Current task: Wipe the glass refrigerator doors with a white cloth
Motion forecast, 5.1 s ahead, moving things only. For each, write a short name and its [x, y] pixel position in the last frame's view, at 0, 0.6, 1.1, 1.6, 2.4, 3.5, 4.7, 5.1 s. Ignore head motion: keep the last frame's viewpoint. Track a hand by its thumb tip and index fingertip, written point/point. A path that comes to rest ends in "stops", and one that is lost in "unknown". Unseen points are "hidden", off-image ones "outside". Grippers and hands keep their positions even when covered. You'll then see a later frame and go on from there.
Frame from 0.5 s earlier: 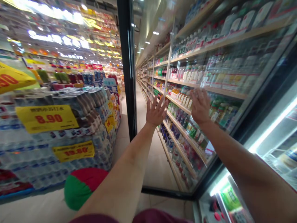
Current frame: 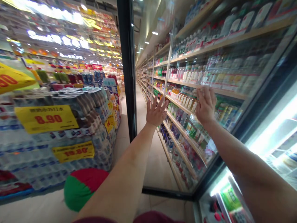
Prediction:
white cloth: [203, 94] [181, 88] [189, 83] [187, 125] [201, 121] [230, 127] [192, 141] [179, 135]
left hand: [166, 111]/[168, 101] [165, 111]/[167, 101] [162, 114]/[162, 105] [158, 123]/[157, 114] stops
right hand: [198, 103]/[195, 92] [185, 93]/[179, 83] [188, 92]/[183, 81] [191, 130]/[182, 125] [196, 128]/[197, 118] [219, 133]/[223, 124] [193, 145]/[187, 138] [181, 141]/[174, 135]

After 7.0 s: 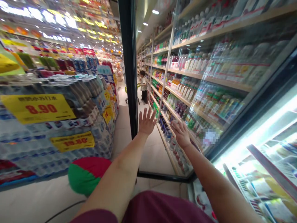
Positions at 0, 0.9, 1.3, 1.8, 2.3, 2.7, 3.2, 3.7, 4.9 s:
white cloth: [175, 125] [180, 122] [181, 120] [188, 117] [179, 124] [179, 122] [179, 124] [185, 115] [174, 127]
right hand: [176, 131]/[170, 126] [181, 129]/[174, 123] [182, 127]/[174, 121] [184, 125]/[179, 118] [180, 130]/[173, 123] [179, 130]/[173, 124] [178, 130]/[172, 124] [183, 123]/[177, 115] [177, 131]/[171, 127]

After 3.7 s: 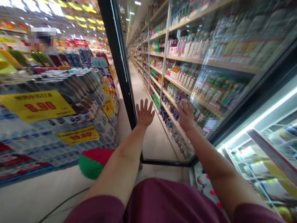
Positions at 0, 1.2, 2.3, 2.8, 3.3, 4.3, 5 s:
white cloth: [183, 104] [172, 118] [173, 117] [177, 104] [175, 102] [182, 66] [180, 63]
right hand: [181, 113]/[175, 105] [175, 122]/[169, 117] [176, 122]/[169, 119] [178, 112]/[172, 106] [177, 109]/[170, 103] [178, 80]/[173, 70] [185, 71]/[176, 61]

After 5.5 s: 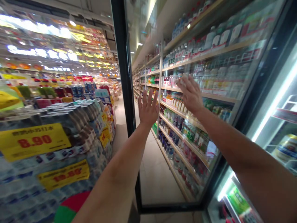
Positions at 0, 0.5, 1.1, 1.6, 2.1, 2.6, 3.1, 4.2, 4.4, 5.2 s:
white cloth: [183, 82] [197, 72] [209, 81] [202, 82] [216, 78] [214, 81] [207, 85] [176, 118] [218, 103] [193, 126]
right hand: [184, 93]/[177, 84] [192, 85]/[187, 73] [204, 90]/[202, 79] [197, 91]/[195, 80] [209, 85]/[211, 73] [205, 89]/[207, 77] [200, 93]/[200, 81] [179, 123]/[172, 118] [207, 110]/[208, 100] [193, 133]/[187, 126]

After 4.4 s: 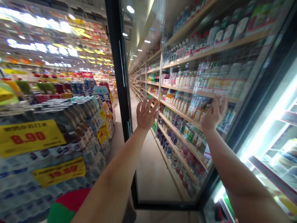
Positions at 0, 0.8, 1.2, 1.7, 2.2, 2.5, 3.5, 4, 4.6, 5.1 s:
white cloth: [219, 103] [191, 127] [177, 135] [173, 136] [177, 132] [184, 122] [177, 125] [174, 126] [186, 113] [185, 101]
left hand: [158, 110]/[160, 102] [160, 120]/[159, 112] [159, 121]/[160, 113] [160, 122]/[160, 113] [160, 123]/[160, 113] [160, 123]/[159, 113] [160, 125]/[160, 115] [160, 125]/[160, 115] [153, 137]/[152, 127] [150, 143]/[148, 133]
right hand: [206, 110]/[208, 100] [191, 134]/[184, 127] [183, 140]/[176, 133] [176, 142]/[168, 137] [176, 138]/[170, 132] [181, 131]/[176, 122] [175, 133]/[172, 123] [173, 134]/[167, 127] [185, 123]/[179, 112] [181, 116]/[176, 104]

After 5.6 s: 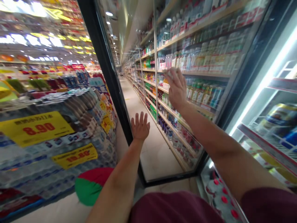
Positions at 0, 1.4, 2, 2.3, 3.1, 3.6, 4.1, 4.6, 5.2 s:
white cloth: [171, 74] [166, 107] [175, 101] [157, 128] [168, 110] [161, 111] [158, 108] [157, 105] [171, 65]
right hand: [169, 89]/[162, 79] [168, 115]/[160, 111] [172, 112]/[166, 105] [163, 129]/[154, 128] [170, 116]/[163, 111] [166, 114]/[158, 110] [163, 112]/[154, 108] [163, 109]/[154, 107] [171, 82]/[164, 73]

